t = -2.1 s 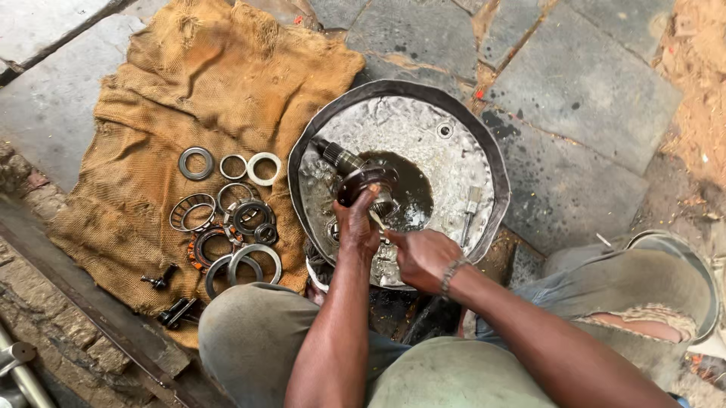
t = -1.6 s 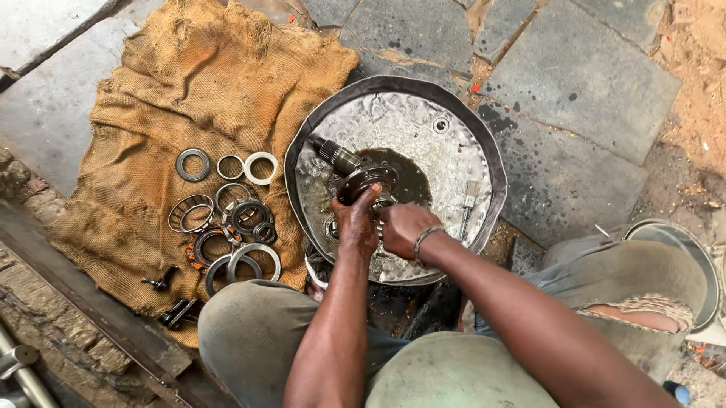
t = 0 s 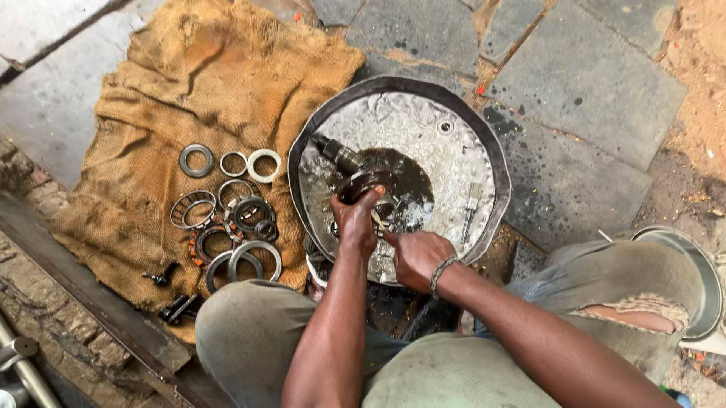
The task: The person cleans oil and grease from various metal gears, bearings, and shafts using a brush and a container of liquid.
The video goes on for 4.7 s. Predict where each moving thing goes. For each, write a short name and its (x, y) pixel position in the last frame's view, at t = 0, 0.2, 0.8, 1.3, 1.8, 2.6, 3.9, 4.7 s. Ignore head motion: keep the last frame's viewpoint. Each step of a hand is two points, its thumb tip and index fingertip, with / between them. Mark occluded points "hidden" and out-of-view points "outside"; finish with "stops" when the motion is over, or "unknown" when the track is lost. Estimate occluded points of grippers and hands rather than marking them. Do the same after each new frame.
left hand: (381, 195)/(344, 190) (379, 195)/(340, 193) (380, 191)/(339, 192) (380, 196)/(328, 203) (381, 192)/(337, 191) (382, 191)/(349, 186) (382, 197)/(340, 194) (382, 196)/(344, 190)
right hand: (404, 240)/(406, 251) (402, 231)/(406, 241) (396, 224)/(403, 236) (406, 233)/(412, 247) (405, 248)/(392, 236) (397, 233)/(380, 216) (419, 259)/(404, 236) (411, 259)/(397, 246)

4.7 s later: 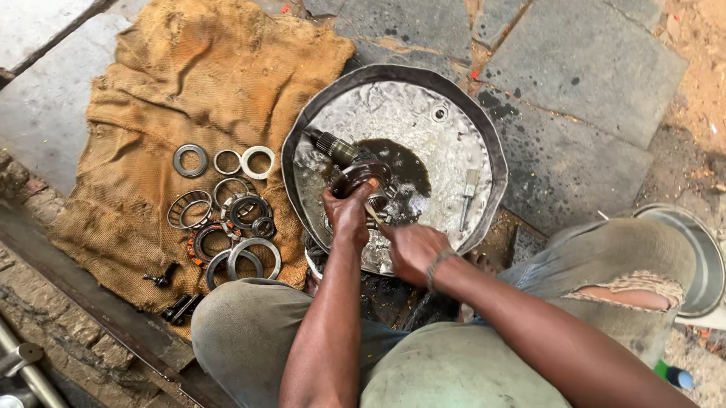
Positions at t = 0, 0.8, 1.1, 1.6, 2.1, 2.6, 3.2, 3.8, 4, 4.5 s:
dark round splined flange hub: (361, 182) (362, 183) (358, 184) (351, 185) (346, 198) (341, 202) (342, 194) (352, 184) (357, 183) (358, 180)
cream toothbrush: (378, 220) (383, 215) (384, 220) (404, 230) (421, 218) (413, 220) (396, 219) (380, 217) stops
left hand: (374, 186)/(337, 181) (378, 185)/(341, 183) (373, 186)/(326, 194) (362, 184)/(319, 198) (359, 194)/(323, 203) (351, 198)/(320, 205) (353, 191)/(306, 205) (366, 186)/(320, 192) (374, 184)/(330, 188) (367, 185)/(325, 190)
right hand: (405, 248)/(391, 235) (414, 242)/(388, 213) (409, 242)/(397, 225) (438, 249)/(415, 229) (438, 229)/(427, 223) (432, 233)/(418, 221) (429, 235)/(406, 225) (406, 240)/(384, 225) (396, 235)/(378, 219) (401, 242)/(382, 225)

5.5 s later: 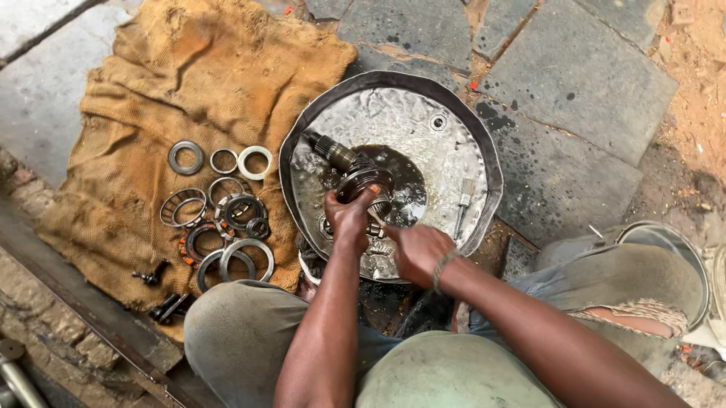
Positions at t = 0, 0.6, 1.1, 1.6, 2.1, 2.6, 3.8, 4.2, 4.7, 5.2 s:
dark round splined flange hub: (365, 188) (370, 189) (355, 183) (388, 200) (380, 196) (391, 197) (387, 207) (399, 212) (392, 207) (379, 202)
cream toothbrush: (381, 223) (406, 210) (424, 201) (412, 202) (406, 199) (412, 198) (401, 178) (426, 192) (422, 213) (414, 199)
left hand: (376, 191)/(345, 188) (383, 193)/(349, 190) (365, 183)/(333, 179) (397, 205)/(368, 182) (383, 201)/(353, 183) (394, 199)/(378, 187) (410, 224)/(384, 207) (416, 223)/(390, 198) (385, 203)/(368, 204) (348, 184)/(340, 183)
right hand: (410, 249)/(387, 227) (394, 231)/(392, 235) (428, 220)/(426, 204) (417, 198)/(405, 197) (411, 194)/(393, 196) (415, 192)/(399, 194) (395, 191)/(387, 190) (421, 198)/(414, 198) (423, 213)/(413, 209) (405, 209)/(400, 209)

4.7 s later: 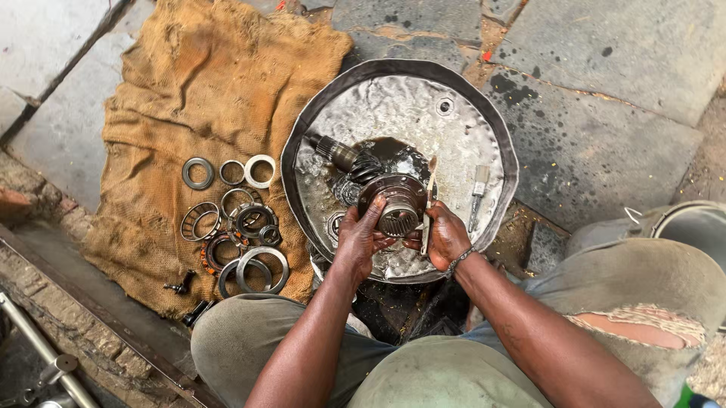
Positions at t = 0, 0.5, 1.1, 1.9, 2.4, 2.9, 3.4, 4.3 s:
dark round splined flange hub: (395, 204) (379, 201) (366, 203) (349, 205) (352, 201) (348, 195) (354, 192) (352, 189)
cream toothbrush: (428, 206) (409, 195) (409, 186) (400, 217) (370, 204) (366, 198) (365, 245) (342, 231)
left hand: (382, 204)/(371, 203) (342, 189)/(341, 185) (343, 198)/(358, 194) (319, 199)/(345, 188) (325, 197)/(345, 191) (323, 191)/(345, 183) (314, 196)/(353, 185) (309, 194)/(350, 187)
right hand: (428, 207)/(419, 202) (405, 207)/(403, 205) (420, 183)/(410, 190) (412, 234)/(403, 219) (417, 227)/(388, 210) (416, 214)/(409, 207) (372, 220)/(367, 196) (384, 237)/(360, 220)

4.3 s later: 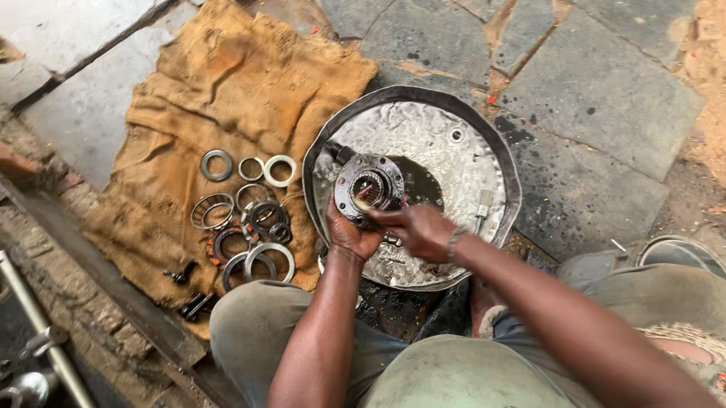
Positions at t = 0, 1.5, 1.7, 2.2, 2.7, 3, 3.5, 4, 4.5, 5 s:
dark round splined flange hub: (369, 189) (360, 212) (367, 228) (367, 232) (367, 232) (368, 231) (379, 206) (396, 196) (400, 189) (404, 191)
cream toothbrush: (377, 212) (432, 219) (436, 227) (447, 252) stops
small dark oily rag: hidden hidden hidden (413, 249) (426, 233) (434, 222) (452, 200) (409, 178) (394, 209) (397, 214)
left hand: (329, 188)/(366, 188) (329, 210)/(348, 199) (341, 222)/(359, 216) (340, 228)/(355, 222) (342, 226)/(359, 220) (342, 225)/(361, 218) (348, 206)/(379, 199) (367, 187)/(393, 176) (374, 183)/(402, 181) (374, 187)/(406, 185)
right hand: (400, 232)/(378, 216) (415, 243)/(410, 248) (422, 209)/(415, 194) (423, 233)/(416, 235) (414, 224)/(407, 224) (418, 255)/(415, 249) (461, 178)/(443, 183) (410, 178)/(406, 150) (402, 221)/(391, 213) (408, 221)/(392, 214)

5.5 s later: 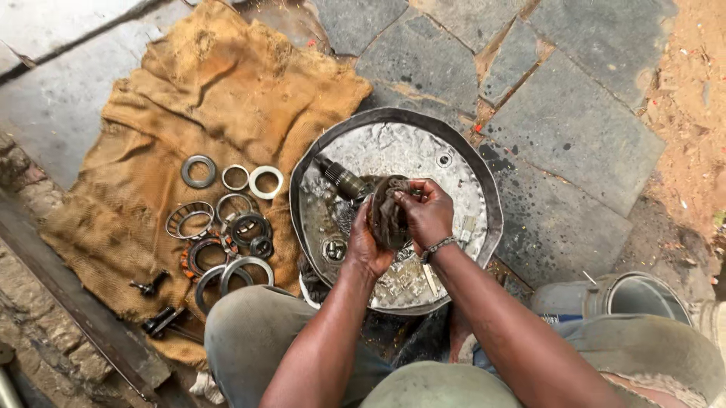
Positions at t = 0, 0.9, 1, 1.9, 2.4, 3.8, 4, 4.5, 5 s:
small dark oily rag: (391, 213) (382, 207) (393, 198) (404, 199) (409, 213) (376, 225) (386, 228) (388, 232) (388, 238)
right hand: (397, 195)/(400, 188) (386, 208)/(382, 203) (395, 187)/(397, 180) (410, 202)/(410, 193) (422, 213)/(419, 214) (381, 233)/(378, 222) (386, 208)/(387, 202) (399, 239)/(390, 225) (391, 243)/(387, 234)

